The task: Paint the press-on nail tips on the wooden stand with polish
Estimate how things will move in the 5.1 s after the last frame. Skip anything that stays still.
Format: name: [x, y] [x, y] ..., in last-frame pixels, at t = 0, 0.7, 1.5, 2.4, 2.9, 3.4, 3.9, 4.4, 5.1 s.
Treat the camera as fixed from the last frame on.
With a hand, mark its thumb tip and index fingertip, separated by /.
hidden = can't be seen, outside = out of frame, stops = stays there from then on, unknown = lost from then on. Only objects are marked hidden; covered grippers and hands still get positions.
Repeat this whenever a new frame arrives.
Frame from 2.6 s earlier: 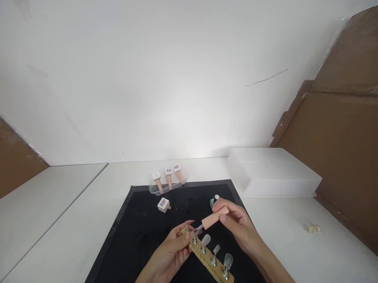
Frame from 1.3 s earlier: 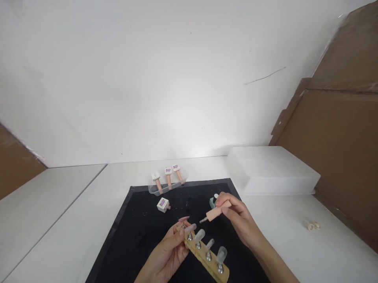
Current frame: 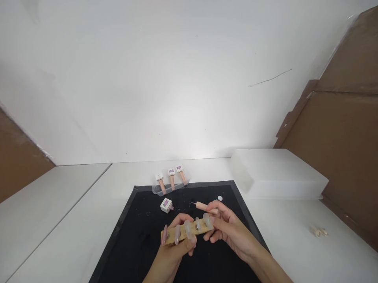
wooden nail stand with press-on tips: [188, 230] [191, 240] [196, 244] [196, 246] [193, 245] [194, 245] [192, 246] [194, 243] [197, 243]
peach nail polish brush cap: [206, 208] [218, 211] [216, 224] [214, 223] [212, 220] [211, 222] [214, 211] [219, 217] [215, 225]
left hand: [198, 233]/[193, 226] [198, 239]/[193, 230] [205, 254]/[198, 244] [205, 258]/[198, 246] [199, 246]/[195, 235] [199, 247]/[195, 235] [199, 249]/[194, 238] [202, 251]/[196, 241] [206, 252]/[198, 244]
right hand: [208, 214]/[207, 212] [227, 199]/[217, 204] [214, 206]/[221, 222] [213, 206]/[220, 220] [216, 206]/[213, 214] [214, 208]/[212, 219] [221, 200]/[215, 207] [219, 205]/[219, 212] [213, 214]/[217, 230]

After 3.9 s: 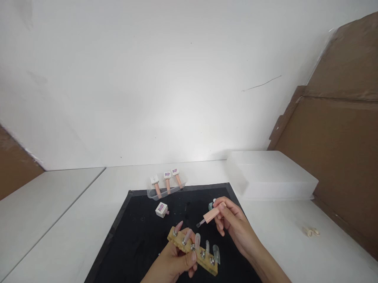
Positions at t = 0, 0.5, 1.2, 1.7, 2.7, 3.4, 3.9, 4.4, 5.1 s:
wooden nail stand with press-on tips: [192, 249] [194, 247] [197, 246] [199, 248] [199, 250] [200, 250] [200, 248] stops
peach nail polish brush cap: [213, 213] [218, 219] [215, 227] [214, 221] [215, 220] [214, 224] [213, 227] stops
left hand: [199, 252]/[193, 241] [202, 253]/[196, 244] [207, 255]/[198, 247] [209, 261]/[200, 249] [209, 261]/[202, 249] [209, 260]/[203, 246] [210, 257]/[203, 247] [207, 255]/[200, 242] [208, 255]/[201, 246]
right hand: [220, 201]/[214, 209] [218, 207]/[218, 214] [213, 215]/[217, 231] [212, 213]/[215, 228] [213, 210]/[217, 224] [210, 213]/[217, 228] [209, 217]/[215, 230] stops

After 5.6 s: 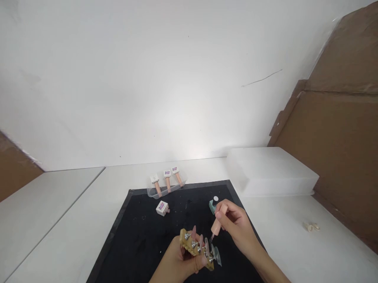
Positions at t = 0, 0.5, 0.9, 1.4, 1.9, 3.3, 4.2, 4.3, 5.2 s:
wooden nail stand with press-on tips: [197, 249] [200, 252] [195, 252] [193, 250] [195, 247] [191, 247] [191, 244] [190, 246] [197, 239]
left hand: [206, 258]/[200, 245] [209, 261]/[202, 249] [195, 242]/[196, 232] [189, 232]/[197, 240] [189, 226]/[199, 235] [186, 227]/[194, 235] [188, 227]/[196, 235] [187, 228]/[195, 237] [200, 242]/[202, 234]
right hand: [215, 209]/[222, 225] [209, 210]/[218, 225] [220, 208]/[214, 213] [220, 214]/[216, 218] [213, 219]/[210, 220] [217, 217]/[215, 219] [214, 220]/[216, 222] [216, 214]/[216, 217] [210, 215]/[215, 221]

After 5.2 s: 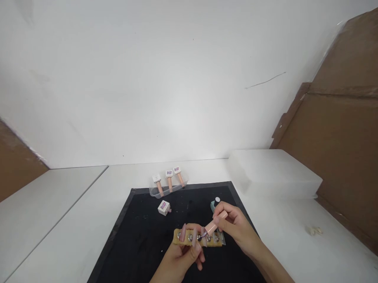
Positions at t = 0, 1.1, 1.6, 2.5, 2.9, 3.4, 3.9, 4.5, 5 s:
wooden nail stand with press-on tips: [198, 238] [196, 241] [198, 239] [199, 238] [201, 243] [198, 246] [199, 249] [196, 249] [197, 245]
peach nail polish brush cap: [214, 223] [220, 216] [218, 220] [218, 225] [218, 220] [219, 221] [213, 223] [219, 217] [213, 224]
left hand: [202, 242]/[204, 234] [200, 242]/[201, 235] [204, 242]/[205, 234] [204, 241]/[206, 233] [206, 246]/[207, 239] [194, 237]/[199, 232] [194, 236]/[200, 237] [193, 234]/[201, 239] [194, 232]/[197, 237]
right hand: [212, 216]/[216, 222] [222, 212]/[223, 225] [218, 214]/[217, 220] [219, 220]/[217, 226] [215, 214]/[218, 226] [220, 216]/[217, 219] [215, 223]/[212, 221] [221, 214]/[218, 215] [217, 225]/[212, 224]

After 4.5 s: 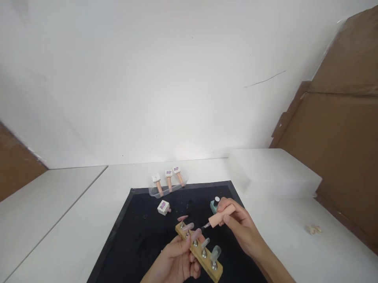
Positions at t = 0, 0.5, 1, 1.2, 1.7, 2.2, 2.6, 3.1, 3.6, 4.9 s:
wooden nail stand with press-on tips: [197, 249] [198, 245] [195, 245] [194, 247] [198, 244] [198, 244] [198, 244] [197, 246] [198, 247] [199, 241]
peach nail polish brush cap: [220, 216] [214, 223] [215, 219] [218, 215] [215, 224] [215, 224] [215, 224] [219, 219] [216, 220] [225, 229]
left hand: [193, 234]/[202, 239] [195, 232]/[198, 237] [192, 232]/[198, 234] [191, 232]/[198, 233] [194, 232]/[197, 234] [194, 231]/[197, 236] [194, 232]/[197, 234] [194, 232]/[202, 236] [195, 233]/[202, 237] [205, 245]/[206, 237]
right hand: [223, 213]/[219, 214] [218, 224]/[213, 223] [218, 218]/[215, 220] [220, 213]/[218, 216] [218, 222]/[213, 222] [218, 222]/[213, 224] [219, 224]/[215, 225] [222, 217]/[220, 220] [217, 217]/[217, 220] [227, 225]/[225, 230]

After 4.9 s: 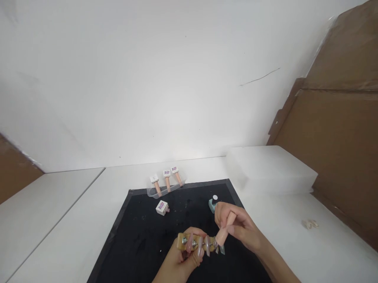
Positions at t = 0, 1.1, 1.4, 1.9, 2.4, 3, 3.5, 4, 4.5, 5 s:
peach nail polish brush cap: [225, 230] [222, 232] [219, 222] [218, 223] [218, 222] [218, 214] [218, 214] [217, 221] [216, 225] [217, 226]
left hand: [204, 247]/[206, 238] [209, 244]/[210, 238] [210, 246]/[210, 240] [211, 246]/[211, 243] [208, 248]/[206, 242] [202, 244]/[204, 238] [201, 243]/[202, 236] [200, 242]/[203, 235] [196, 235]/[193, 222] [198, 237]/[195, 221]
right hand: [227, 225]/[224, 231] [220, 227]/[222, 235] [216, 217]/[219, 227] [215, 217]/[219, 228] [214, 216]/[219, 227] [219, 206]/[219, 215] [219, 205]/[218, 213] [217, 212]/[216, 219] [219, 219]/[216, 226] [218, 219]/[215, 224]

